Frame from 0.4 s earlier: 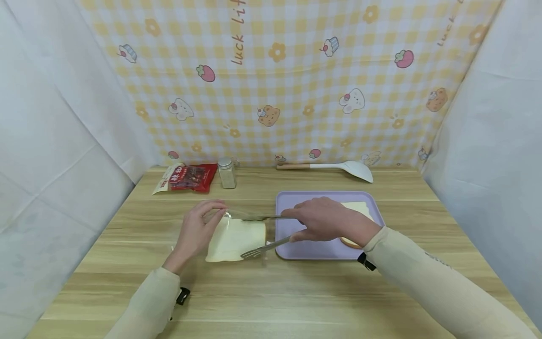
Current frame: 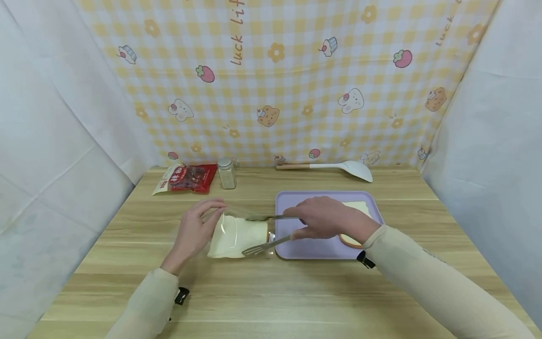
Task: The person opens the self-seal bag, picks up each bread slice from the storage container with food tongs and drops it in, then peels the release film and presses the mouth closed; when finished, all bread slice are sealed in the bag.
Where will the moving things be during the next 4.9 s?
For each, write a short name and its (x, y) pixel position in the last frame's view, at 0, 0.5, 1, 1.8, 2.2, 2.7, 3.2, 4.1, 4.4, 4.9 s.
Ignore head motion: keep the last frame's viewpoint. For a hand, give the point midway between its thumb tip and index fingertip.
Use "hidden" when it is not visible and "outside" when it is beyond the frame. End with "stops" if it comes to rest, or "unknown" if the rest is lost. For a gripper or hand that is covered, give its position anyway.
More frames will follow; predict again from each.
metal food tongs: (288, 228) (282, 227) (282, 228) (277, 225) (274, 227) (267, 228) (263, 230) (258, 230) stops
white bread slice: (239, 237) (232, 238) (233, 236) (230, 233) (227, 236) (221, 236) (218, 238) (212, 237) stops
right hand: (286, 231) (280, 230) (282, 229) (277, 227) (273, 229) (269, 233) (264, 232) stops

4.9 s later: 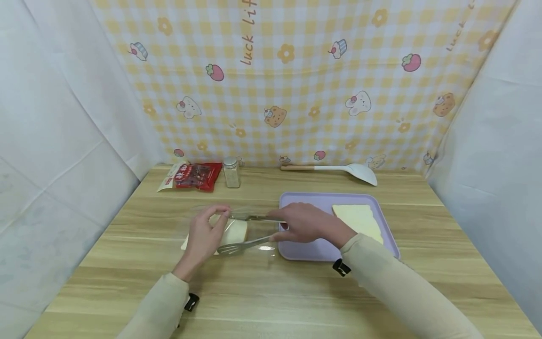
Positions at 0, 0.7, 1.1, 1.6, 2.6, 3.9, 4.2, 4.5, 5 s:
metal food tongs: (263, 229) (258, 229) (260, 228) (258, 229) (260, 231) (260, 230) (269, 229) (287, 226) (330, 228)
right hand: (265, 232) (260, 231) (263, 231) (260, 231) (261, 232) (260, 231) (268, 229) (287, 228) (332, 230)

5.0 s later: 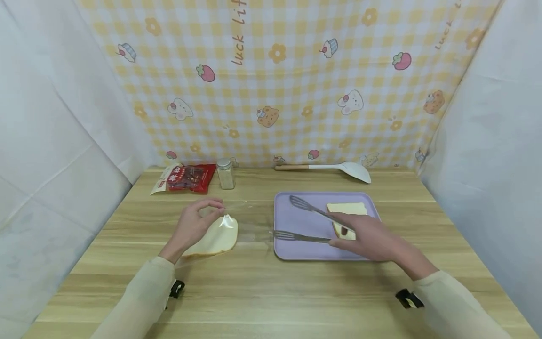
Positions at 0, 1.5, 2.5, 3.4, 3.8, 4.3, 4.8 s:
metal food tongs: (324, 227) (377, 251) (378, 252) (365, 250) (348, 251) (333, 247) (327, 246)
white bread slice: (350, 220) (350, 220) (349, 223) (328, 221) (302, 224) (284, 230) (276, 234)
right hand: (326, 230) (383, 262) (381, 258) (368, 259) (352, 256) (337, 255) (331, 252)

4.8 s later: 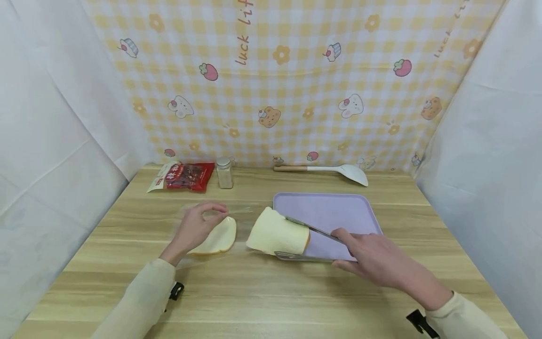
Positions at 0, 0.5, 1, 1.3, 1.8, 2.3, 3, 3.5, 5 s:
metal food tongs: (327, 247) (326, 244) (326, 243) (321, 240) (314, 237) (311, 235) (302, 233) (287, 232) (251, 232)
white bread slice: (278, 234) (279, 232) (278, 237) (274, 239) (265, 238) (262, 235) (254, 234) (240, 234) (212, 237)
right hand: (331, 253) (332, 250) (331, 250) (326, 245) (317, 241) (312, 238) (303, 235) (290, 235) (253, 232)

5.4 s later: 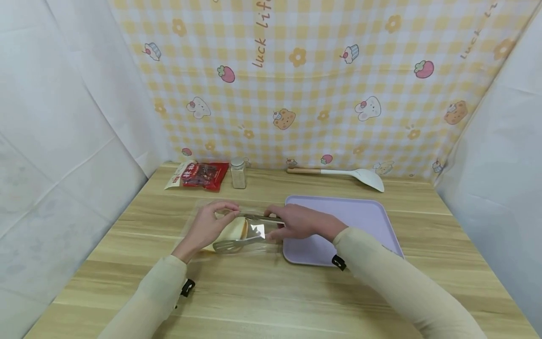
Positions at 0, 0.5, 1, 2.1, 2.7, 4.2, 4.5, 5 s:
metal food tongs: (258, 229) (255, 226) (255, 226) (259, 228) (279, 229) (391, 226) (430, 231) (448, 251)
left hand: (235, 213) (236, 212) (236, 213) (235, 213) (235, 212) (245, 216) (245, 205) (248, 199)
right hand: (261, 229) (258, 227) (259, 227) (263, 228) (281, 229) (391, 233) (425, 238) (447, 250)

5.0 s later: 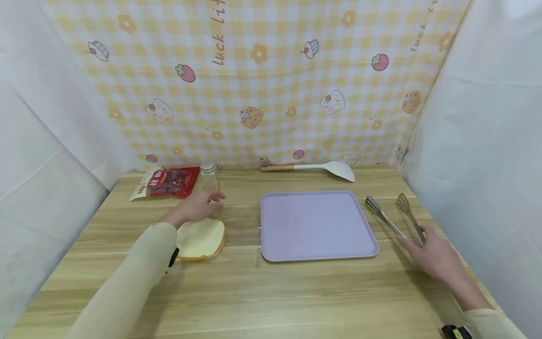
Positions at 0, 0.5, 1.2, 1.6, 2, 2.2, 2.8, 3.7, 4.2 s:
clear self-seal bag: (210, 235) (210, 235) (211, 234) (209, 234) (206, 231) (204, 232) (189, 229) (214, 213) (213, 212)
white bread slice: (202, 257) (202, 257) (202, 257) (201, 244) (200, 231) (197, 230) (182, 229) (217, 215) (215, 216)
white bread slice: (199, 238) (199, 238) (199, 238) (195, 238) (188, 240) (186, 240) (177, 242) (222, 230) (230, 229)
left hand: (220, 202) (226, 208) (221, 212) (215, 206) (210, 200) (207, 199) (181, 193) (173, 200) (159, 196)
right hand: (412, 231) (415, 246) (422, 229) (382, 226) (281, 275) (246, 278) (215, 249) (251, 205) (251, 194)

